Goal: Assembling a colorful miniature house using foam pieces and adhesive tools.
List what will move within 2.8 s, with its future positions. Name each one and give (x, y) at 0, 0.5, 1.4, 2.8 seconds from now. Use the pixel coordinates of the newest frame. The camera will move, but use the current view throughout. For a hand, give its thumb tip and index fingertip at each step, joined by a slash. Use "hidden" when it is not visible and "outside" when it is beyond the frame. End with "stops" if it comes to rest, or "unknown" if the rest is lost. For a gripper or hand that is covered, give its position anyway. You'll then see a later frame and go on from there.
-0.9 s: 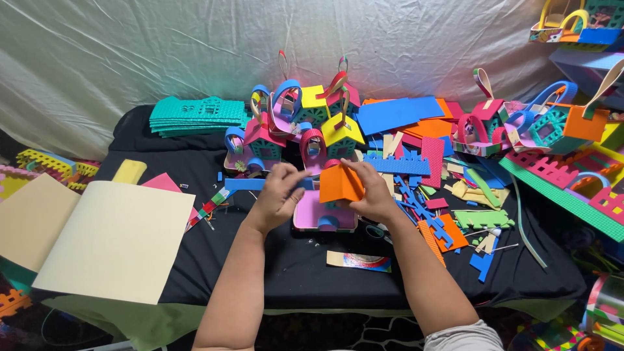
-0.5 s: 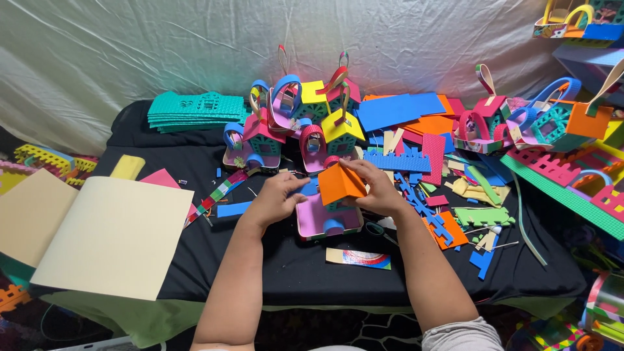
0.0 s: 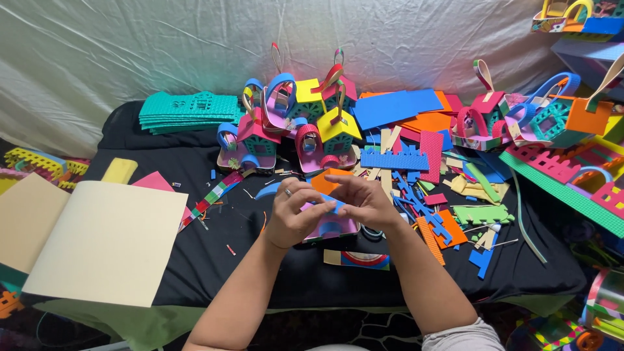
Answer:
orange-roofed foam house on pink base: (331, 203) (328, 201) (303, 191) (303, 191)
long blue foam strip: (310, 197) (266, 195) (316, 206) (336, 188)
left hand: (327, 203)/(334, 205) (239, 163)/(242, 156) (312, 178)/(305, 173) (335, 211)/(341, 195)
right hand: (335, 215)/(326, 174) (330, 206)/(338, 157) (325, 209)/(325, 208) (331, 202)/(333, 204)

